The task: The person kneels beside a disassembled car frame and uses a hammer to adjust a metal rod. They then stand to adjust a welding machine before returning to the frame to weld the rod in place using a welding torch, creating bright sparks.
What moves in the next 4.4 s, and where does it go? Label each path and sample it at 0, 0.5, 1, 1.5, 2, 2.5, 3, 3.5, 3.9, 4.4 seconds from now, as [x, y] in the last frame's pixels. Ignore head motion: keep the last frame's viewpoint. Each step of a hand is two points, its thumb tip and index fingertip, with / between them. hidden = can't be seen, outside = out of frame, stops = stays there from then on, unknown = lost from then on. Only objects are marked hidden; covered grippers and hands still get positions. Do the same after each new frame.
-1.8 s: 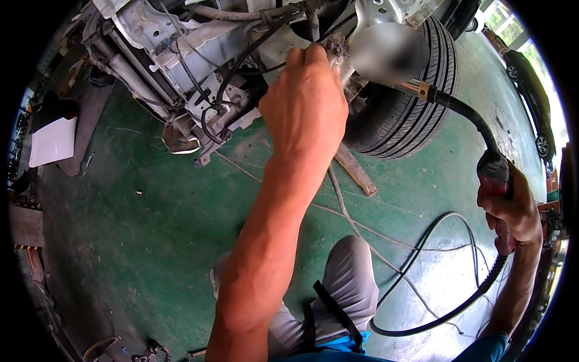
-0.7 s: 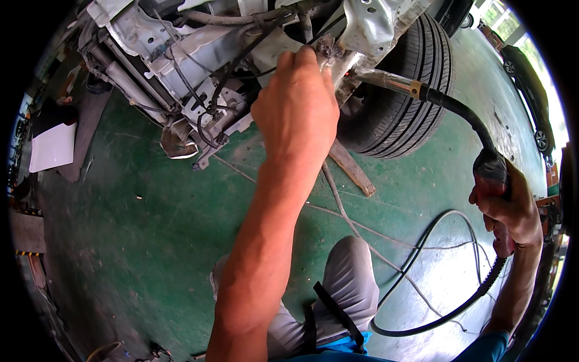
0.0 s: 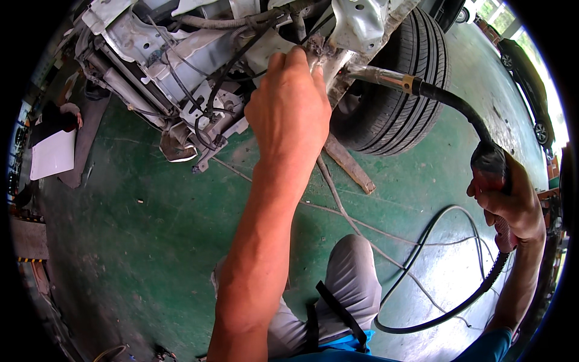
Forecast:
metal welding ground clamp with cable: [314, 52] [314, 51] [313, 51] [327, 87] [315, 50] [314, 50] [312, 50] [314, 50] [313, 49] hidden

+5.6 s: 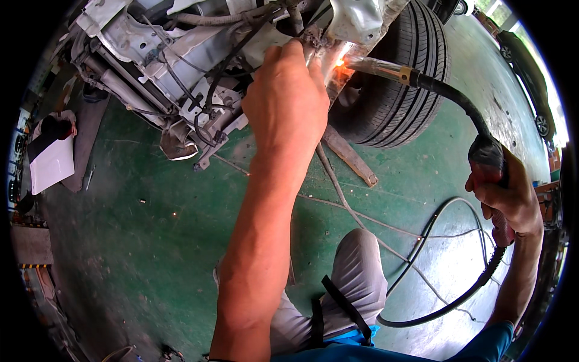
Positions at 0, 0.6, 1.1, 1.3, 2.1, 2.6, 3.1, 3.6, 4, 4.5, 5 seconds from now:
welding torch with red and black handle: [486, 150] [487, 148] [487, 149] [490, 151] [488, 151] [488, 147] [485, 153] [482, 156] [484, 160] [484, 159] [454, 216]
metal welding ground clamp with cable: [311, 43] [314, 43] [313, 43] [313, 43] [312, 44] [312, 43] [310, 44] [309, 44] [305, 45] [309, 46] [290, 46]
left hand: [315, 63]/[299, 59] [316, 63]/[300, 58] [318, 60]/[304, 56] [328, 58]/[313, 53] [316, 62]/[299, 56] [315, 63]/[299, 58] [310, 69]/[296, 65] [312, 64]/[296, 59] [309, 61]/[293, 58] [311, 63]/[296, 58] [303, 60]/[291, 57]
right hand: [482, 195]/[477, 165] [484, 192]/[480, 161] [484, 192]/[479, 158] [487, 194]/[481, 160] [483, 197]/[480, 165] [483, 194]/[480, 162] [480, 195]/[479, 166] [475, 202]/[476, 173] [476, 205]/[474, 175] [475, 206]/[474, 174] [448, 250]/[449, 224]

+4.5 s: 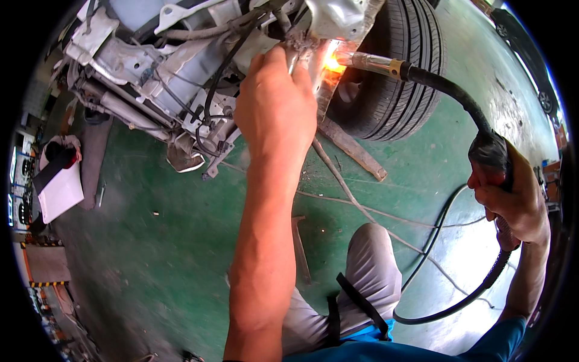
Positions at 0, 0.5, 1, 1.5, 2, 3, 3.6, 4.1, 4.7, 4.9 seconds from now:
welding torch with red and black handle: [488, 145] [463, 207] [445, 227] [459, 211] [478, 160] [484, 152] [474, 163] [485, 176] [473, 165] [476, 163]
metal welding ground clamp with cable: [295, 49] [275, 52] [268, 50] [276, 50] [291, 50] stops
left hand: [299, 65]/[284, 62] [290, 64]/[278, 63] [284, 63]/[273, 59] [290, 62]/[277, 59] [298, 68]/[287, 70] stops
right hand: [482, 195]/[479, 161] [458, 242]/[458, 215] [437, 259]/[442, 236] [450, 248]/[453, 221] [474, 206]/[474, 172] [480, 197]/[491, 141] [470, 204]/[475, 172] [474, 220]/[480, 183] [467, 210]/[475, 175] [470, 204]/[485, 156]

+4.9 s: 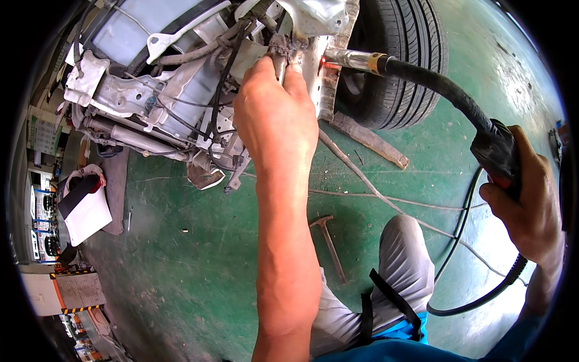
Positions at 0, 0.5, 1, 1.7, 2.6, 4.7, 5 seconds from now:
welding torch with red and black handle: [492, 141] [491, 145] [507, 157] [492, 135] [503, 123] [517, 113] [513, 118]
right hand: [491, 187]/[500, 132] [479, 185]/[499, 144] [501, 204]/[503, 162] [491, 186]/[486, 148] [508, 179]/[495, 123] [519, 172]/[502, 142] [518, 180]/[506, 127]

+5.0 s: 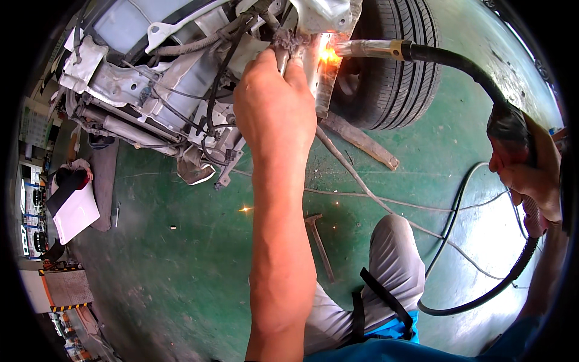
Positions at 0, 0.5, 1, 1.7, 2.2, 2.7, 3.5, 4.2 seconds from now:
welding torch with red and black handle: [507, 120] [499, 116] [499, 114] [495, 117] [498, 177] [462, 214] [448, 183] [447, 177]
metal welding ground clamp with cable: [284, 48] [290, 46] [288, 47] [277, 49] [272, 54] [253, 51] [258, 57] [287, 56]
left hand: [294, 65]/[282, 68] [298, 65]/[285, 69] [294, 57]/[282, 63] [284, 63]/[271, 70] [285, 61]/[277, 65] [269, 62]/[258, 62] [273, 65]/[267, 66] [298, 72]/[285, 67]
right hand: [510, 178]/[498, 129] [498, 166]/[482, 141] [497, 168]/[483, 131] [499, 174]/[483, 126] [492, 222]/[488, 185] [458, 246]/[456, 221] [439, 215]/[441, 189] [437, 209]/[439, 184]

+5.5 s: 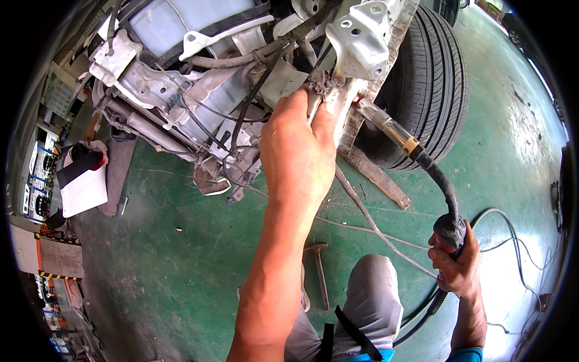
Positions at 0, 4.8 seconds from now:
metal welding ground clamp with cable: [316, 91] [273, 201]
left hand: [325, 110]/[314, 105] [286, 217]/[281, 212]

